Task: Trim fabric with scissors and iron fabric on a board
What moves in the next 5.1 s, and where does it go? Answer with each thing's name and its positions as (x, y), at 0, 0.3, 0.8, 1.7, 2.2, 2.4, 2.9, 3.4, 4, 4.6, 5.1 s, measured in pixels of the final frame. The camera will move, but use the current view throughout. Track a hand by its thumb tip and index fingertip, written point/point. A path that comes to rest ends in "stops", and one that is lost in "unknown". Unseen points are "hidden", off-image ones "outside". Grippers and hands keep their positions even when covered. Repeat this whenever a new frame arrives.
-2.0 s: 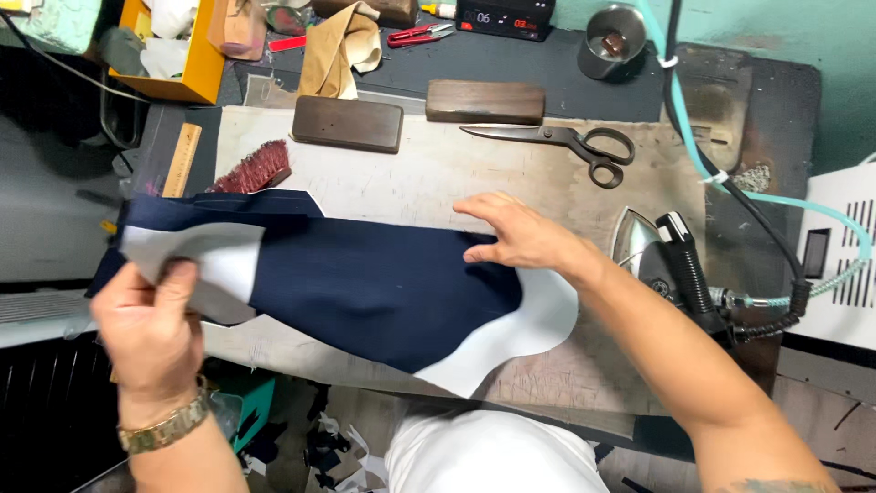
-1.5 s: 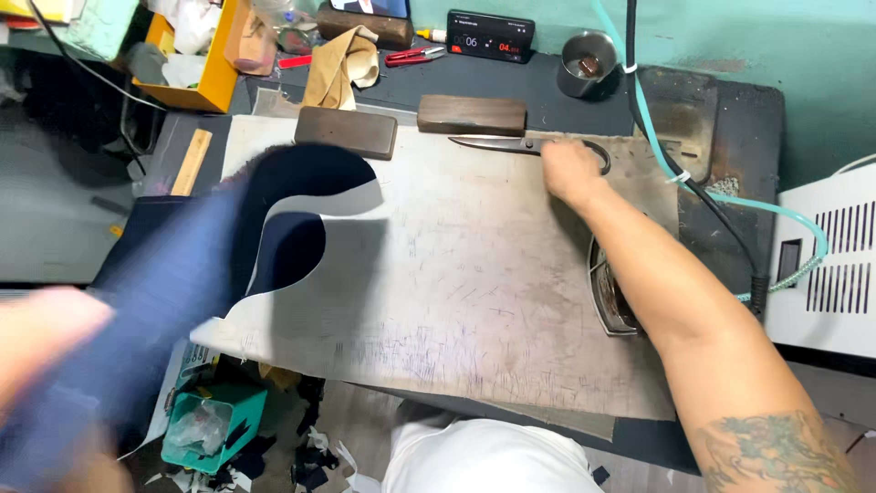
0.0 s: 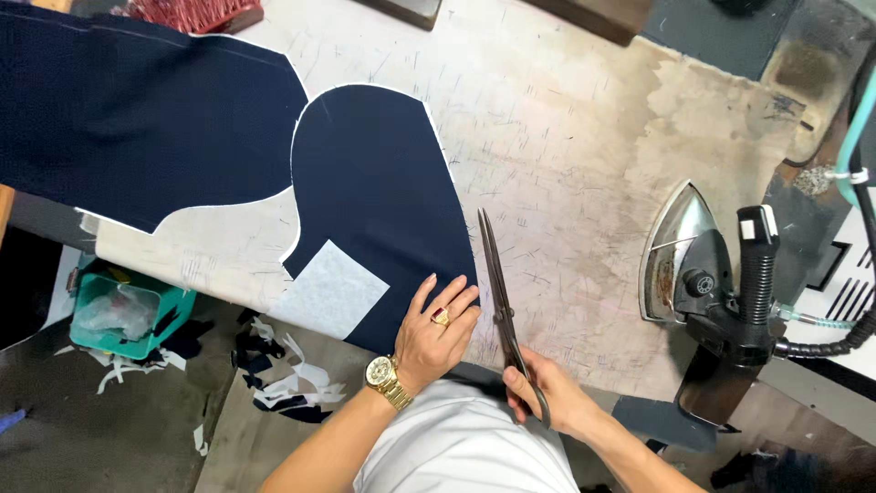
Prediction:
navy sleeve piece with white interfacing: (381, 226) (379, 223) (378, 221) (379, 219) (381, 219) (380, 218) (379, 216) (386, 293) stops
large tailor's scissors: (505, 315) (487, 305) (486, 297) (480, 251) (476, 231) (466, 208) (465, 206) (533, 296) (608, 338) (556, 393) (526, 375)
left hand: (472, 316)/(478, 311) (468, 316)/(476, 310) (468, 318)/(476, 307) (465, 317)/(472, 306) (462, 316)/(470, 307) (460, 313)/(467, 307) (462, 318)/(466, 308) (413, 382)/(410, 359) (548, 414)/(566, 407) (467, 325)/(464, 285) (437, 300)/(427, 267)
right hand: (502, 368)/(505, 378) (483, 362)/(481, 367) (483, 355)/(485, 358) (475, 314)/(480, 307) (476, 296)/(478, 294) (462, 274)/(469, 274) (461, 271)/(479, 276) (550, 359)/(534, 340) (601, 400)/(588, 377) (561, 447)/(564, 453) (527, 432)/(521, 429)

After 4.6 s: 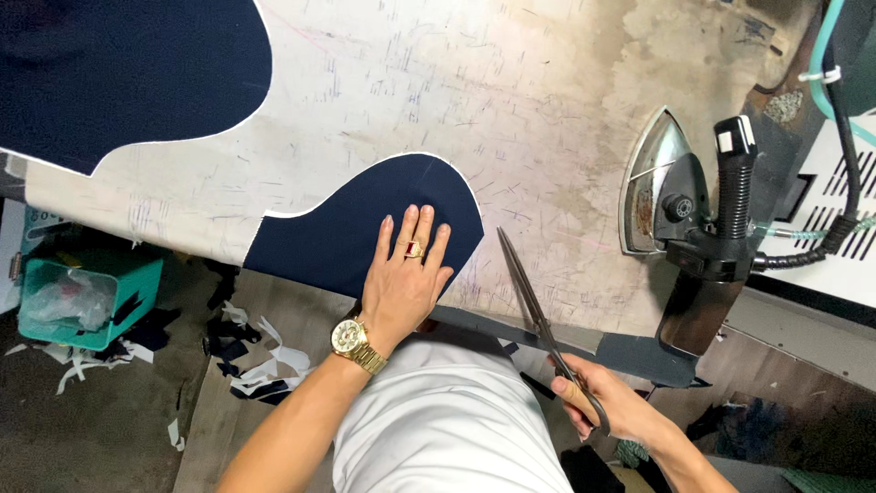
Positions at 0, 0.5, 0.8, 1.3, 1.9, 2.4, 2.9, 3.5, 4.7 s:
large tailor's scissors: (543, 329) (514, 314) (504, 307) (497, 310) (510, 306) (508, 291) (519, 285) (519, 263) (518, 253)
left hand: (450, 266)/(445, 223) (417, 243)/(405, 206) stops
right hand: (551, 382)/(554, 390) (517, 367)/(509, 370) (499, 363)/(494, 355) (490, 360)/(492, 359) (509, 359)/(510, 360) (505, 341)/(509, 342) (527, 333)/(538, 343) (530, 315)/(540, 319) (531, 302)/(542, 306)

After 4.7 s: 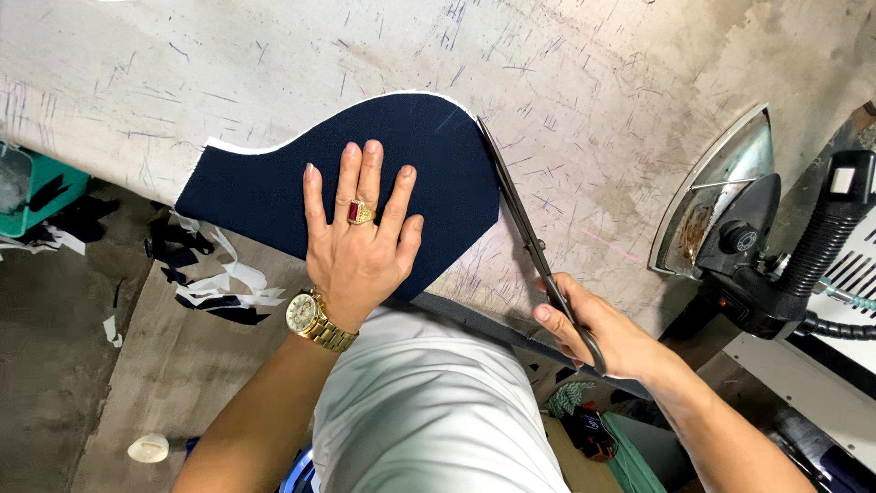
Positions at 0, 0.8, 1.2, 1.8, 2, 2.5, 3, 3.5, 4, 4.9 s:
navy sleeve piece with white interfacing: (353, 199) (351, 198) (350, 197) (344, 188) (316, 200) (268, 34) outside outside outside outside
large tailor's scissors: (535, 246) (556, 239) (562, 238) (467, 155) (448, 157) (447, 263) (377, 314) (368, 286) (370, 285) (402, 299)
right hand: (539, 311)/(547, 313) (574, 305)/(566, 299) (593, 313)/(602, 310) (475, 245)/(485, 201) (456, 221)/(475, 187) (413, 335)/(424, 293) (344, 381)/(323, 366) (320, 330)/(320, 312) (322, 328)/(325, 317) (370, 355)/(362, 359)

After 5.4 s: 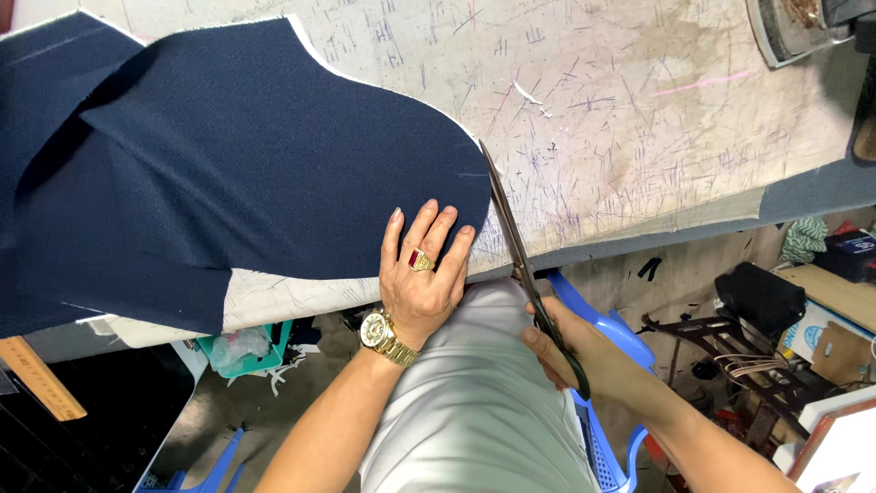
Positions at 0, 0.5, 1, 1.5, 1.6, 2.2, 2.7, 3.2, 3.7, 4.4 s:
navy sleeve piece with white interfacing: (260, 157) (262, 159) (250, 178) (263, 172) (265, 172) (269, 172) (285, 174) (285, 174) (270, 180) (272, 181)
large tailor's scissors: (523, 270) (547, 266) (535, 265) (536, 254) (536, 254) (551, 242) (568, 227) (573, 234) (553, 231) (533, 217)
left hand: (461, 248)/(471, 231) (460, 247)/(471, 231) (446, 237)/(460, 215) (452, 238)/(464, 216) (452, 239)/(463, 217) (452, 235)/(465, 218) (769, 248)/(775, 249) (641, 332)/(678, 328) (448, 212)/(446, 203) (453, 203)/(442, 198)
right hand: (525, 331)/(523, 327) (553, 325)/(555, 329) (545, 330)/(534, 308) (543, 321)/(538, 302) (543, 322)/(540, 303) (567, 313)/(566, 297) (597, 292)/(573, 270) (618, 293)/(592, 275) (596, 293)/(574, 287) (557, 286)/(550, 270)

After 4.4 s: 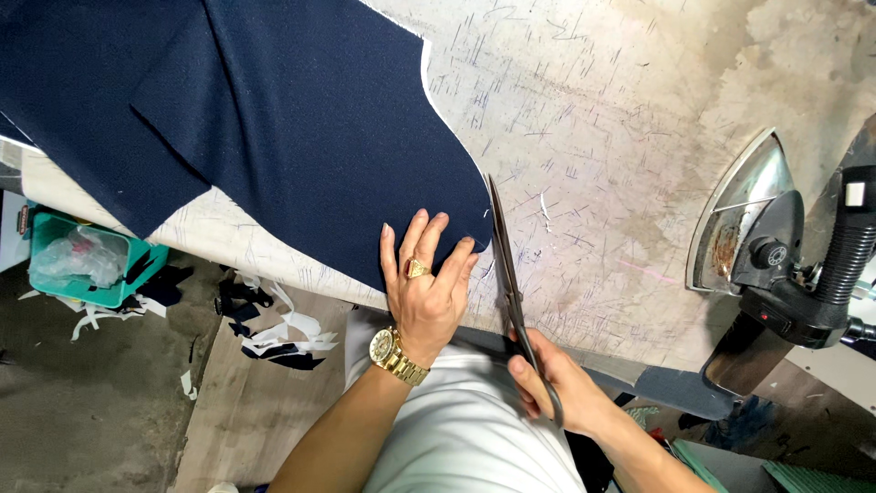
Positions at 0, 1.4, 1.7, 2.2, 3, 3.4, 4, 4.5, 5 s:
navy sleeve piece with white interfacing: (312, 137) (315, 137) (317, 138) (310, 154) (300, 180) (308, 166) (343, 173) (345, 169) (342, 165)
large tailor's scissors: (515, 299) (538, 285) (533, 263) (539, 251) (544, 328) (546, 338) (515, 343) (495, 331) (495, 332)
right hand: (511, 362)/(501, 348) (547, 345)/(553, 349) (548, 332)/(543, 327) (558, 313)/(556, 319) (566, 396)/(567, 396) (566, 407)/(549, 395) (527, 415)/(507, 381) (489, 393)/(493, 390) (498, 402)/(497, 401)

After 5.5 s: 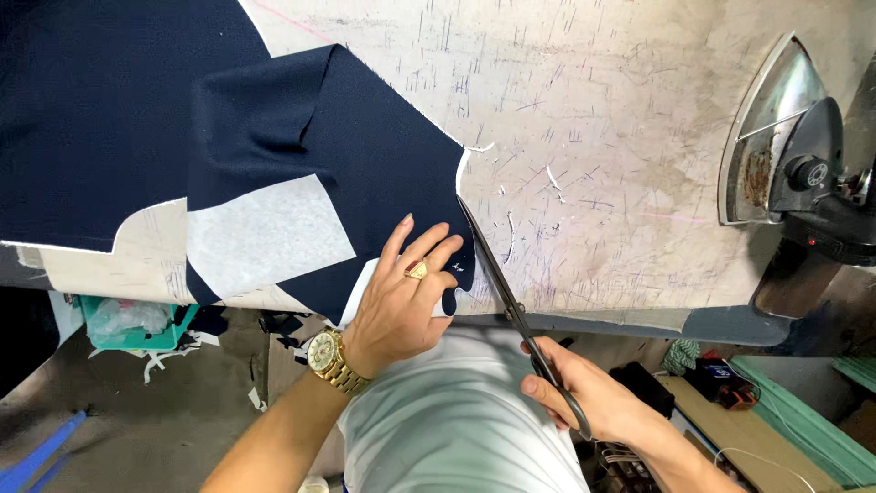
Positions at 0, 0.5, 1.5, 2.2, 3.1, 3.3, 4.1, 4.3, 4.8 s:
navy sleeve piece with white interfacing: (335, 185) (334, 180) (332, 170) (327, 162) (326, 161) (327, 163) (325, 191) stops
large tailor's scissors: (516, 312) (500, 312) (455, 313) (443, 289) (421, 284) (455, 282) (545, 205) stops
left hand: (447, 306)/(446, 286) (427, 307)/(437, 288) (412, 277)/(415, 281) (381, 264)/(391, 266) (381, 264)/(384, 264) (380, 265)/(385, 267) (427, 285)/(434, 280) (441, 287)/(437, 282) (440, 288)/(437, 283)
right hand: (522, 382)/(517, 368) (493, 376)/(505, 375) (426, 370)/(435, 365) (408, 346)/(415, 333) (382, 329)/(386, 338) (455, 348)/(439, 322) (581, 289)/(567, 262) (569, 291)/(568, 251) (571, 289)/(573, 260)

